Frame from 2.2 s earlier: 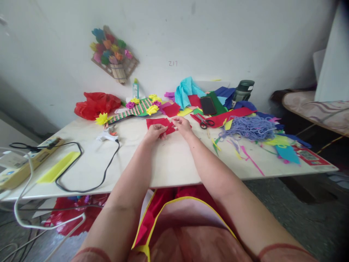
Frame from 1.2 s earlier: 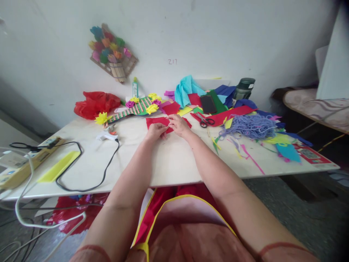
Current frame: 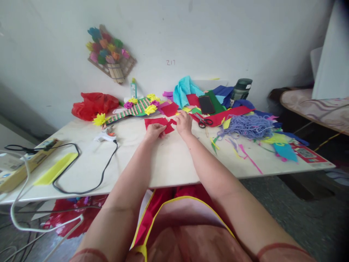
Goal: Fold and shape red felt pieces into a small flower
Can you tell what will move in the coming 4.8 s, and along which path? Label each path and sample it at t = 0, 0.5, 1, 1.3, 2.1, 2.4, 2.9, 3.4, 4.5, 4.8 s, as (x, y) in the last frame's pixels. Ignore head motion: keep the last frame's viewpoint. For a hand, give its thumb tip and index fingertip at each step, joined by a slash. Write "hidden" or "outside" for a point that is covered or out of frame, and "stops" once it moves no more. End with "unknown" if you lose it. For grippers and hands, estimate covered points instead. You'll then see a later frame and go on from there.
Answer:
right hand: (177, 119)/(173, 120) (170, 120)/(168, 121) (168, 126)/(166, 126) (169, 126)/(168, 127) (178, 117)/(176, 121) (171, 123)/(169, 120) (169, 122)/(171, 125) (174, 119)/(175, 124) (166, 123)/(170, 126) (165, 126)/(170, 130)

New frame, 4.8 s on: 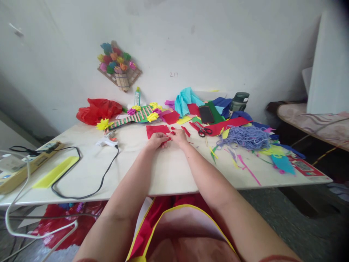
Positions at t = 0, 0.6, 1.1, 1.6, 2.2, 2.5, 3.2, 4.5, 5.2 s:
small folded red felt piece: (170, 136) (170, 136) (173, 137) (175, 134) (186, 125) (182, 129) hidden hidden hidden
red felt square: (158, 130) (158, 130) (158, 130) (158, 130) (158, 130) (158, 130) (162, 136) (166, 142) (169, 142)
left hand: (170, 137)/(167, 140) (170, 135)/(166, 138) (162, 127)/(160, 133) (157, 125)/(156, 131) (159, 131)/(158, 132) (158, 133)/(157, 133) (152, 128)/(152, 131) (165, 133)/(161, 125) (164, 134)/(162, 135)
right hand: (166, 133)/(171, 138) (171, 129)/(173, 136) (167, 137)/(172, 141) (173, 130)/(174, 134) (189, 126)/(188, 129) (185, 126)/(184, 127) (173, 136)/(171, 138) (175, 123)/(174, 127) (172, 129)/(173, 132)

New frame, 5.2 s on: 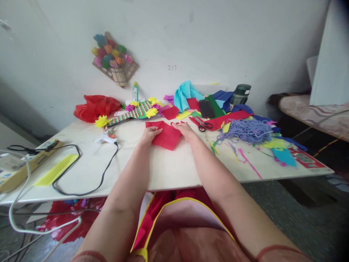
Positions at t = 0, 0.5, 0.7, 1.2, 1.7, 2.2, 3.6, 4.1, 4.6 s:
right hand: (172, 124)/(173, 128) (169, 133)/(171, 133) (169, 133)/(171, 133) (171, 132)/(171, 130) (172, 130)/(169, 126) (174, 128)/(170, 129) (169, 130)/(167, 126) (173, 120)/(170, 126) (169, 126)/(176, 132)

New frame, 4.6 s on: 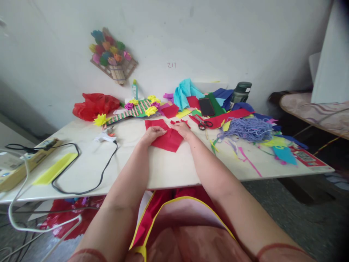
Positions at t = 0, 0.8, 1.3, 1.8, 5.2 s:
left hand: (167, 132)/(164, 133) (167, 131)/(166, 134) (168, 130)/(161, 135) (160, 122)/(156, 132) (161, 125)/(160, 128)

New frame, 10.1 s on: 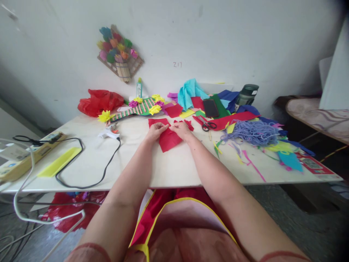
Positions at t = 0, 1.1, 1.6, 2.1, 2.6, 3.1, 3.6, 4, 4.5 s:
red felt square: (169, 138) (169, 137) (168, 138) (168, 137) (167, 131) (167, 132) (168, 137) stops
left hand: (170, 126)/(165, 130) (167, 124)/(162, 128) (168, 125)/(163, 129) (168, 124)/(163, 128) (161, 118)/(158, 124) (162, 119)/(160, 125) (168, 123)/(160, 131) stops

